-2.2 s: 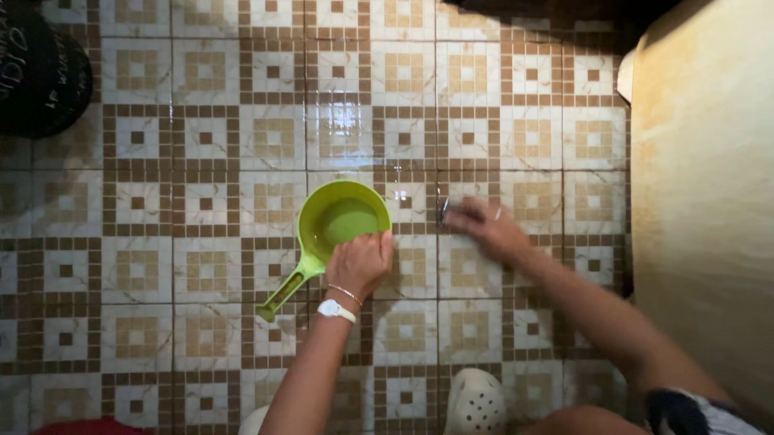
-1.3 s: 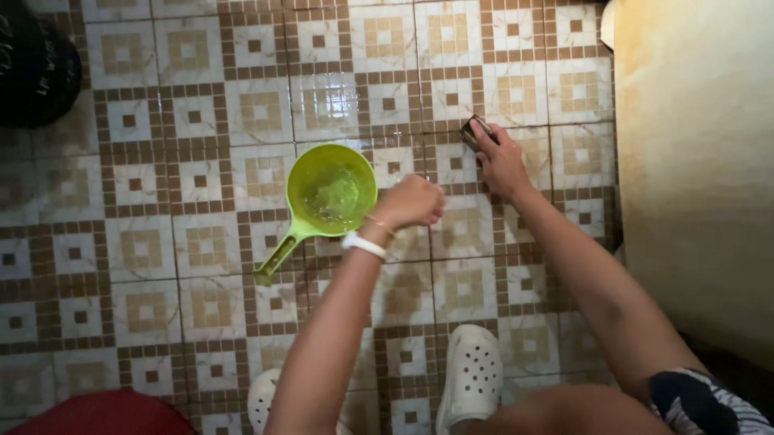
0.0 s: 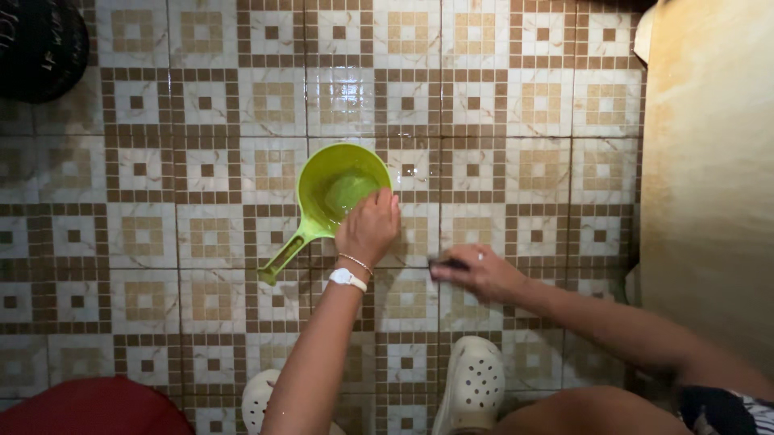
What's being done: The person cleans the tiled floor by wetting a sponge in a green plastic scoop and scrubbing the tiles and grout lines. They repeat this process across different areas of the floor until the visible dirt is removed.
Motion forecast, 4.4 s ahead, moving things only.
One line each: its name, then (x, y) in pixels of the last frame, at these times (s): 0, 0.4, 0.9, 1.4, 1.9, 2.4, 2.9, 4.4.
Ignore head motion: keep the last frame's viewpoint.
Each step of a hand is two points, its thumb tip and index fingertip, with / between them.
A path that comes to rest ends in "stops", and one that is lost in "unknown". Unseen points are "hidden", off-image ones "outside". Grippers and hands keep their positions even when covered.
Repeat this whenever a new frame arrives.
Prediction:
small dark scrubbing sponge: (446, 267) (441, 264) (454, 270) (461, 242) (476, 230) (497, 197) (494, 190) (448, 274)
right hand: (444, 257)/(429, 248) (431, 270)/(426, 262) (437, 280)/(418, 277) (455, 248)/(457, 245) (477, 245)/(469, 229) (488, 206)/(485, 195) (491, 211)/(471, 196) (448, 276)/(427, 272)

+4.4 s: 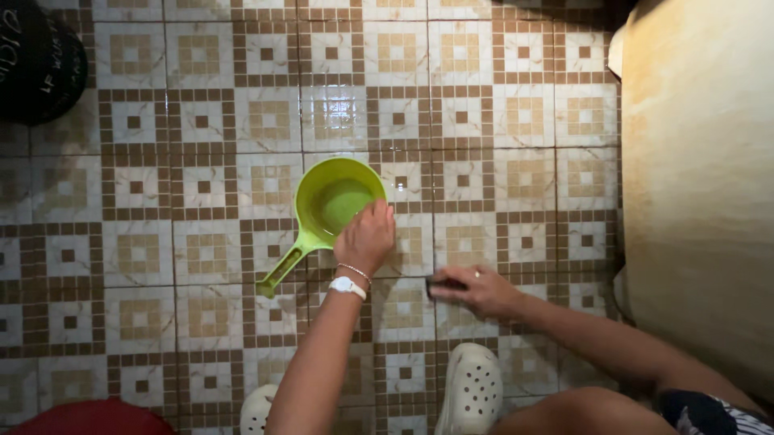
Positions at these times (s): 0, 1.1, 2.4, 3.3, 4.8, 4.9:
small dark scrubbing sponge: (443, 285) (459, 211) (476, 252) (493, 224) (522, 151) (485, 193)
left hand: (391, 210)/(382, 213) (390, 212)/(381, 215) (359, 196)/(354, 195) (495, 189)/(503, 184) (393, 208)/(398, 203) (394, 211)/(398, 204)
right hand: (443, 287)/(422, 284) (456, 236)/(440, 221) (475, 264)/(458, 257) (498, 233)/(488, 211) (518, 151)/(523, 155) (479, 209)/(481, 187)

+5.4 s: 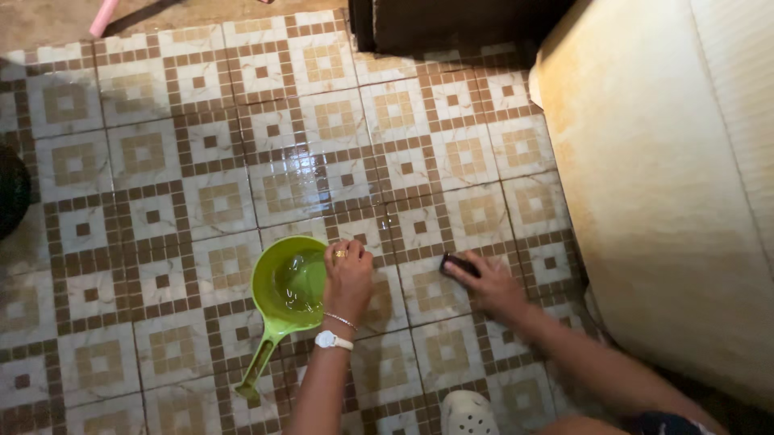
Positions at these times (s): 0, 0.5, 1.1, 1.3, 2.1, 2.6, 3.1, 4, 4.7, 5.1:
green plastic scoop: (293, 288) (293, 288) (293, 288) (293, 288) (293, 288) (292, 293) (307, 284) (364, 272) (372, 267) (372, 267)
small dark scrubbing sponge: (457, 266) (476, 245) (502, 202) (452, 264) (460, 243) (446, 255) (449, 249) (454, 228) (444, 247) (462, 228)
left hand: (364, 266)/(367, 261) (366, 269)/(367, 263) (367, 267)/(370, 264) (367, 267)/(370, 263) (371, 267)/(372, 263) (362, 263)/(364, 251) (354, 281)/(357, 273) (394, 271)/(388, 276) (376, 265)/(376, 256) (373, 251)/(371, 251)
right hand: (455, 266)/(453, 244) (486, 257)/(465, 243) (494, 219)/(500, 205) (456, 274)/(436, 263) (473, 266)/(449, 241) (462, 274)/(434, 254) (466, 268)/(438, 251) (462, 225)/(458, 209) (446, 263)/(437, 245) (465, 245)/(460, 224)

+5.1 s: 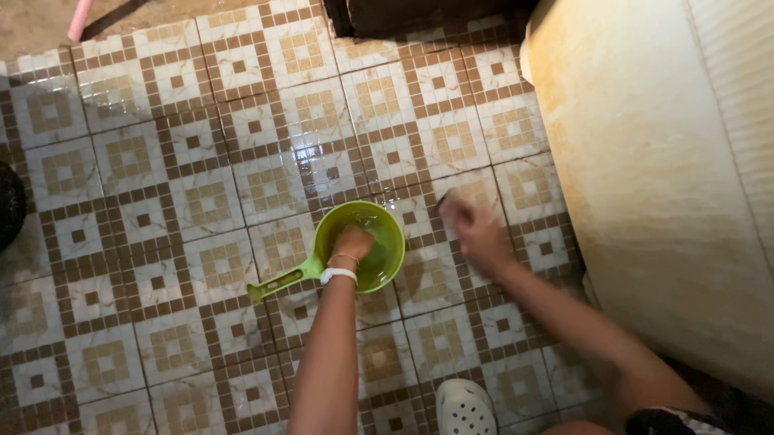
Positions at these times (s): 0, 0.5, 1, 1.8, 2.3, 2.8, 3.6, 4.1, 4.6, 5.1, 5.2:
small dark scrubbing sponge: (450, 205) (472, 192) (495, 203) (464, 248) (463, 202) (486, 196) (496, 226) (514, 210) (497, 231) (476, 258) (472, 299)
left hand: (365, 233)/(363, 234) (474, 238)/(472, 238) (401, 227)/(388, 226) (404, 247)/(391, 243) stops
right hand: (454, 222)/(448, 201) (479, 208)/(472, 179) (498, 210)/(484, 195) (467, 258)/(462, 251) (467, 216)/(461, 199) (490, 217)/(472, 195) (496, 232)/(500, 221) (500, 238)/(500, 211) (510, 255)/(491, 229) (476, 268)/(474, 255) (475, 312)/(455, 305)

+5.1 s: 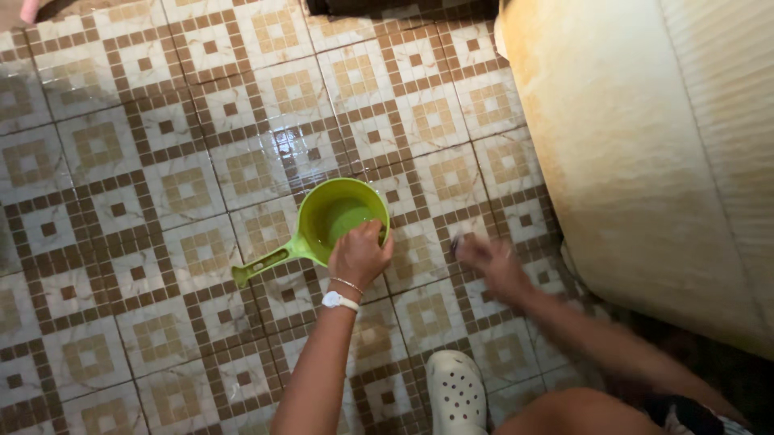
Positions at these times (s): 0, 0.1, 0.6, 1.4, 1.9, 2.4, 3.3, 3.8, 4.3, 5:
small dark scrubbing sponge: (464, 245) (461, 286) (467, 253) (431, 268) (460, 267) (462, 218) (527, 158) (495, 152) (466, 146) (495, 152)
left hand: (392, 233)/(380, 234) (391, 233)/(380, 234) (392, 232)/(379, 233) (389, 233)/(377, 234) (386, 222)/(377, 237) (339, 216)/(340, 225) (385, 223)/(390, 196) stops
right hand: (464, 256)/(462, 243) (464, 299)/(444, 292) (468, 263)/(456, 248) (437, 263)/(424, 247) (469, 280)/(447, 274) (465, 232)/(457, 217) (520, 176)/(524, 147) (515, 158)/(533, 130) (471, 162)/(473, 155) (522, 151)/(533, 138)

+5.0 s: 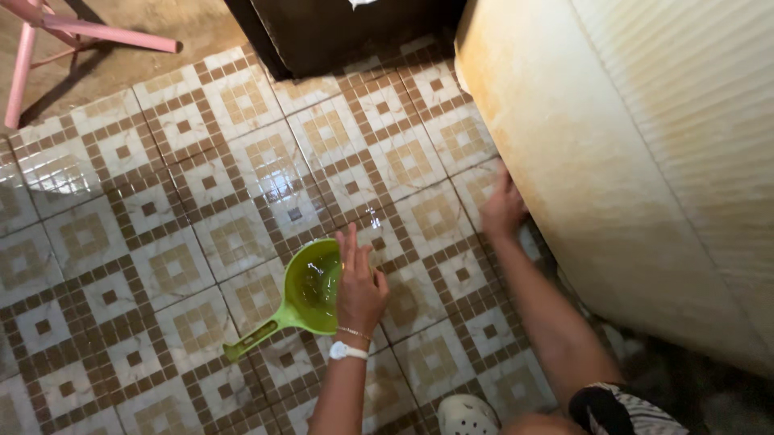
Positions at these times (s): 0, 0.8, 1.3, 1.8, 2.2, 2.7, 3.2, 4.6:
small dark scrubbing sponge: (472, 182) (507, 185) (463, 207) (455, 235) (457, 241) (488, 221) hidden (460, 173)
right hand: (498, 178)/(508, 163) (502, 208)/(510, 174) (475, 229)/(473, 200) (464, 238)/(471, 218) (468, 239)/(472, 227) (490, 226)/(500, 214) (509, 202)/(526, 188) (465, 198)/(465, 168)

